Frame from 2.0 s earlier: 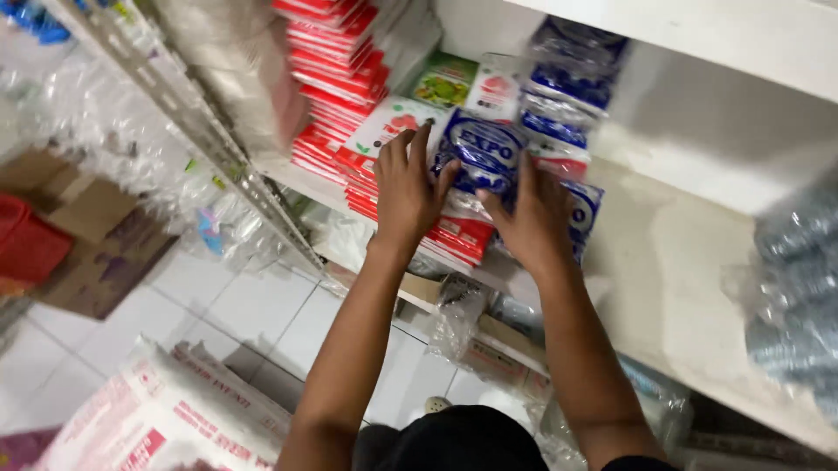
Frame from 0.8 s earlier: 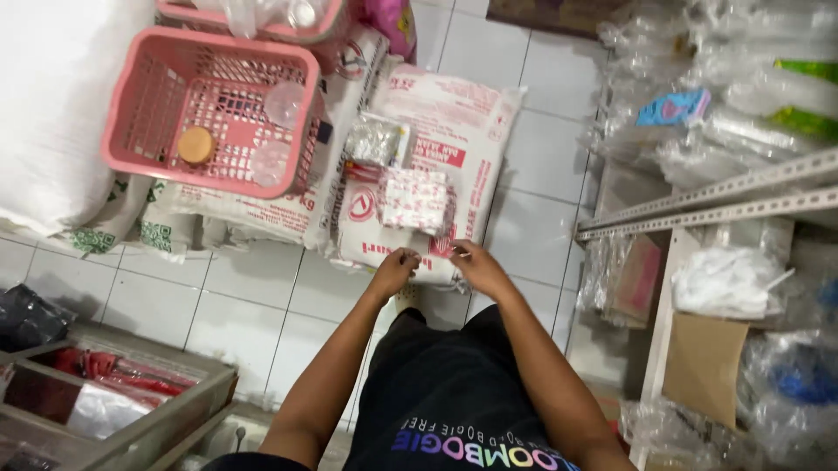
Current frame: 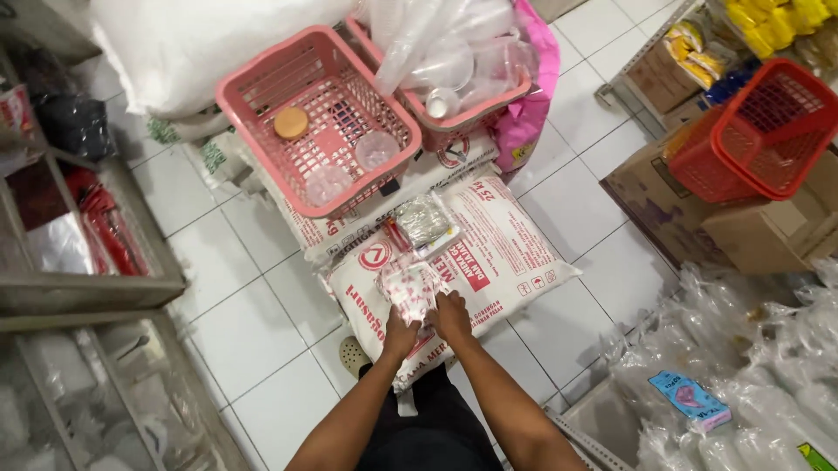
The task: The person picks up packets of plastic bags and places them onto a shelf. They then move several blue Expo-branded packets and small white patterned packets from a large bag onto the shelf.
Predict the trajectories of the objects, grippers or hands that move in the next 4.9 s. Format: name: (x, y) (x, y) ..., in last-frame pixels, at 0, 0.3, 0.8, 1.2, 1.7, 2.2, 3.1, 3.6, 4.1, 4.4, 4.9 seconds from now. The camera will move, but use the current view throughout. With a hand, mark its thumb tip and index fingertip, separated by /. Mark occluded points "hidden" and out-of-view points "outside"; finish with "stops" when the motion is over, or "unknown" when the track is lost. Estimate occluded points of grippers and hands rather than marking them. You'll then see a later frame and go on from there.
white packet with red pattern: (414, 288) (420, 295) (501, 470) outside outside outside outside stops
white packet with red pattern: hidden hidden (436, 318) (436, 318) (436, 318) (436, 318) (436, 318) (436, 318) (436, 318) (423, 328) (435, 323)
left hand: (418, 321)/(403, 308) (417, 316)/(403, 301) (472, 440)/(490, 411) outside outside outside outside outside (307, 413)/(317, 395) (351, 362)/(356, 349) (422, 321)/(418, 283)
right hand: (428, 316)/(436, 305) (431, 324)/(432, 318) (474, 470)/(475, 456) outside outside outside outside outside (368, 428)/(376, 417) (425, 346)/(453, 348) (443, 337)/(471, 334)

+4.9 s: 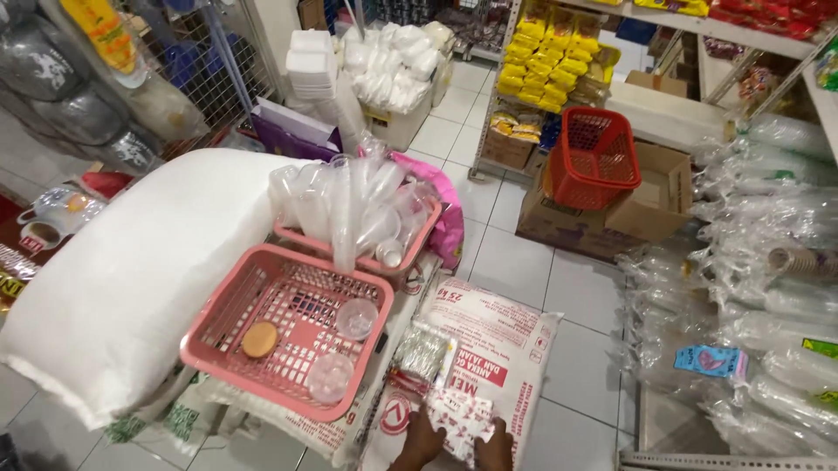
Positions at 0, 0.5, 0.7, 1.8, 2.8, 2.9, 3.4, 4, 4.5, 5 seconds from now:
white packet with red pattern: (460, 419) (458, 433) (445, 465) outside hidden hidden hidden hidden hidden hidden
left hand: (447, 426)/(424, 392) (432, 422)/(409, 410) (420, 450)/(420, 449) outside outside outside outside outside outside outside
right hand: (472, 431)/(493, 412) (479, 427)/(481, 413) (472, 463)/(472, 444) outside outside outside outside outside outside outside/(509, 469)

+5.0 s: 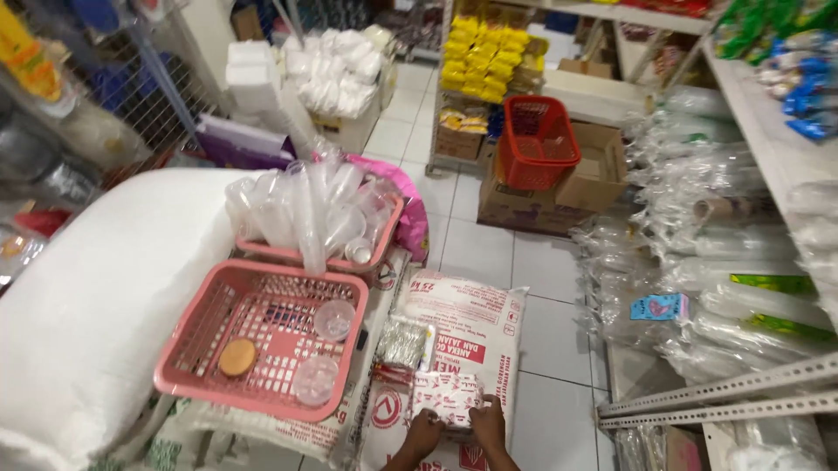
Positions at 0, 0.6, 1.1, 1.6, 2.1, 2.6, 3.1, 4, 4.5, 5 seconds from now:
white packet with red pattern: (446, 396) outside outside outside outside outside stops
white packet with red pattern: hidden (436, 390) (436, 390) (436, 390) (436, 390) (436, 390) (436, 390) (443, 397) (446, 396) outside
left hand: (448, 415)/(440, 410) (484, 466)/(474, 426) outside outside outside outside outside (423, 415)/(407, 394) (429, 409)/(418, 394) (521, 449)/(518, 425)
right hand: (470, 406)/(481, 391) outside outside outside outside outside outside (467, 409)/(488, 401) (476, 411)/(482, 418) outside

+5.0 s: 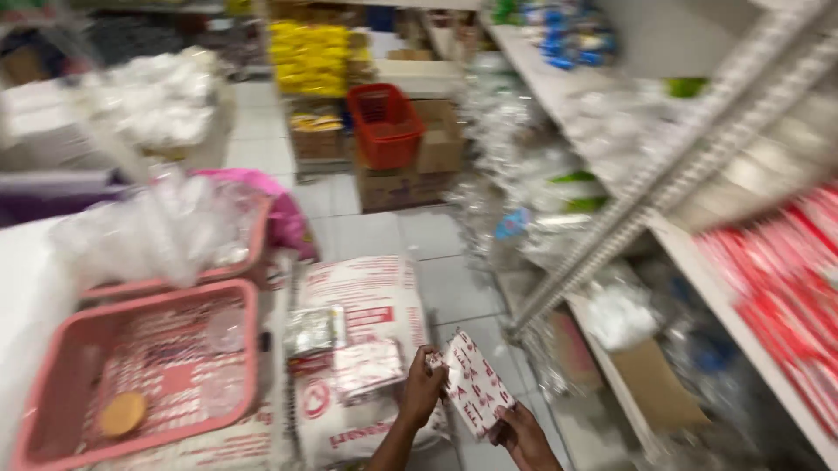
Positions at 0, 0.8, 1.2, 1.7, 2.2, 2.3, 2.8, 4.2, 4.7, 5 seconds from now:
white packet with red pattern: (474, 383) outside outside outside outside stops
white packet with red pattern: (368, 366) (368, 366) (368, 366) (368, 366) (368, 366) (368, 366) (368, 366) (461, 356) outside outside
left hand: (445, 371)/(439, 355) outside outside outside outside outside (420, 456)/(416, 448) (432, 357)/(430, 358) (779, 456)/(777, 415) outside
right hand: (500, 410)/(493, 396) outside outside outside outside outside (490, 438)/(483, 441) (489, 394)/(487, 387) outside outside

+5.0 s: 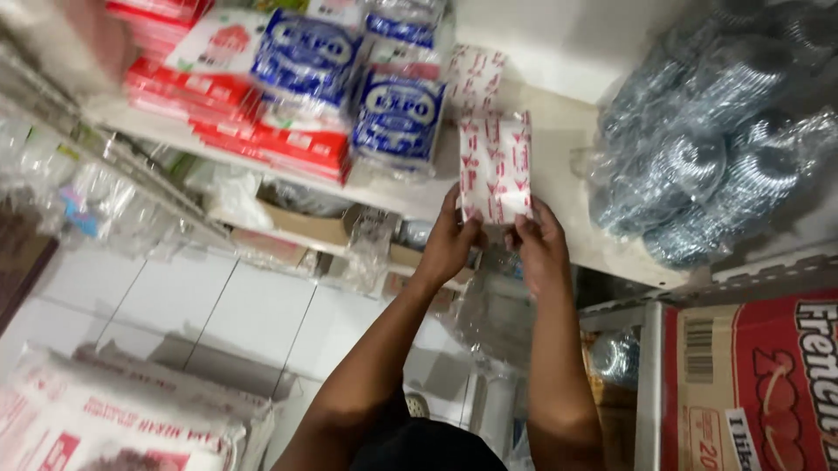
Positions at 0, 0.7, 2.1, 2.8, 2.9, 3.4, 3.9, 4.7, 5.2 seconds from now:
white packet with red pattern: (495, 167) (452, 67) hidden hidden hidden hidden hidden (432, 95) hidden
white packet with red pattern: outside outside outside outside outside outside outside (431, 217) (464, 44)
left hand: (473, 216)/(460, 186) (474, 120)/(458, 122) outside outside outside outside outside (425, 261)/(411, 220) (488, 130)/(455, 97)
right hand: (514, 216)/(517, 193) (477, 114)/(471, 121) outside outside outside outside (176, 448)/(164, 455) (452, 249)/(448, 228) (477, 95)/(483, 72)

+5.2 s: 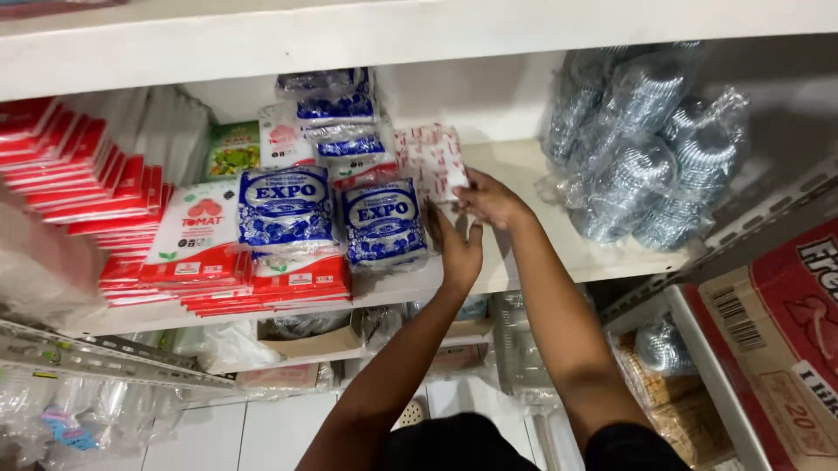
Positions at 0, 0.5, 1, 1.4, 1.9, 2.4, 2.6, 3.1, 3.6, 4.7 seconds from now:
white packet with red pattern: (436, 164) (421, 157) (425, 205) (425, 205) hidden hidden hidden hidden hidden hidden
white packet with red pattern: outside outside outside outside outside outside outside outside outside (424, 140)
left hand: (476, 227)/(435, 205) (455, 202)/(425, 191) (380, 422)/(380, 415) outside outside outside outside outside outside (445, 190)/(414, 190)
right hand: (456, 199)/(453, 174) (447, 165)/(451, 176) (437, 374)/(416, 374) outside outside outside outside outside outside (457, 159)/(438, 172)

